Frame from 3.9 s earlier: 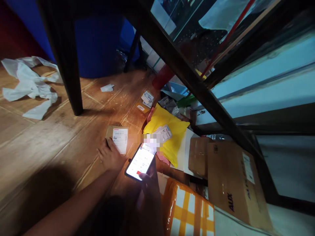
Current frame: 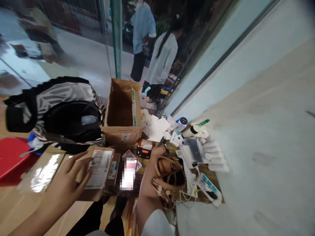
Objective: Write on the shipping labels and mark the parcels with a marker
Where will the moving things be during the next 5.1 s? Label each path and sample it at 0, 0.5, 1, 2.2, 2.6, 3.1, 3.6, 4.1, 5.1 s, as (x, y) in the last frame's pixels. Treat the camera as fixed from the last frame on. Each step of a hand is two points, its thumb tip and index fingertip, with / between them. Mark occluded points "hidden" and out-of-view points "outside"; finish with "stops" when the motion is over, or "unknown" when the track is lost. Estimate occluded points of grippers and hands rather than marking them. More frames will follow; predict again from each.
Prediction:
small cardboard parcel with white label: (94, 172) (84, 175) (88, 172) (86, 172) stops
black marker: hidden (128, 200) (108, 186) (100, 191) (100, 190) (100, 191) (102, 190) (104, 190) (107, 188)
left hand: (91, 168)/(92, 159) (104, 199)/(111, 196) (81, 189)/(80, 191) (83, 190)/(84, 194) (83, 191)/(85, 193) stops

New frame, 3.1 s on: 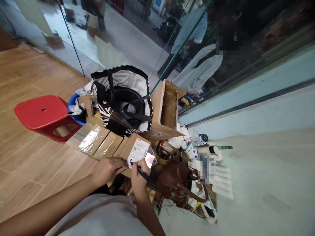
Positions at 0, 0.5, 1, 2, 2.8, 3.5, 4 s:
black marker: (142, 172) (143, 172) (144, 173) (145, 172) (146, 172) (154, 171) (145, 170)
left hand: (127, 167)/(125, 169) (127, 167)/(126, 168) (128, 167)/(125, 168) (128, 167)/(126, 168) (128, 167)/(126, 168) (123, 164)/(129, 156) (122, 163)/(129, 158)
right hand: (137, 162)/(136, 171) (139, 161)/(138, 170) (140, 162)/(138, 170) (141, 162)/(140, 170) (142, 162)/(142, 170) (147, 160)/(146, 167) (140, 162)/(142, 169)

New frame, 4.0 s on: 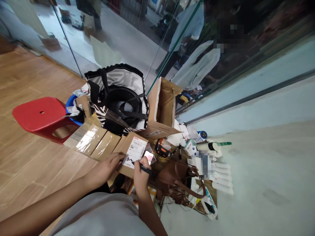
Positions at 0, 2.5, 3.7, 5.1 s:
small cardboard parcel with white label: (131, 153) (123, 145) stops
black smartphone with charging cable: hidden outside (194, 228) (207, 232)
left hand: (119, 162)/(126, 157) outside/(217, 225) outside/(172, 191) outside/(181, 186)

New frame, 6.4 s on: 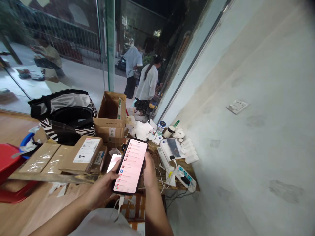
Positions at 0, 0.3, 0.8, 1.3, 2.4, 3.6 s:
black smartphone with charging cable: (130, 167) (129, 164) (129, 165) (129, 164) (129, 168) (124, 165)
left hand: (122, 174)/(129, 155) (119, 178)/(124, 153) (122, 181)/(120, 157) (122, 181)/(121, 155) (117, 178)/(124, 156) (114, 174)/(119, 155)

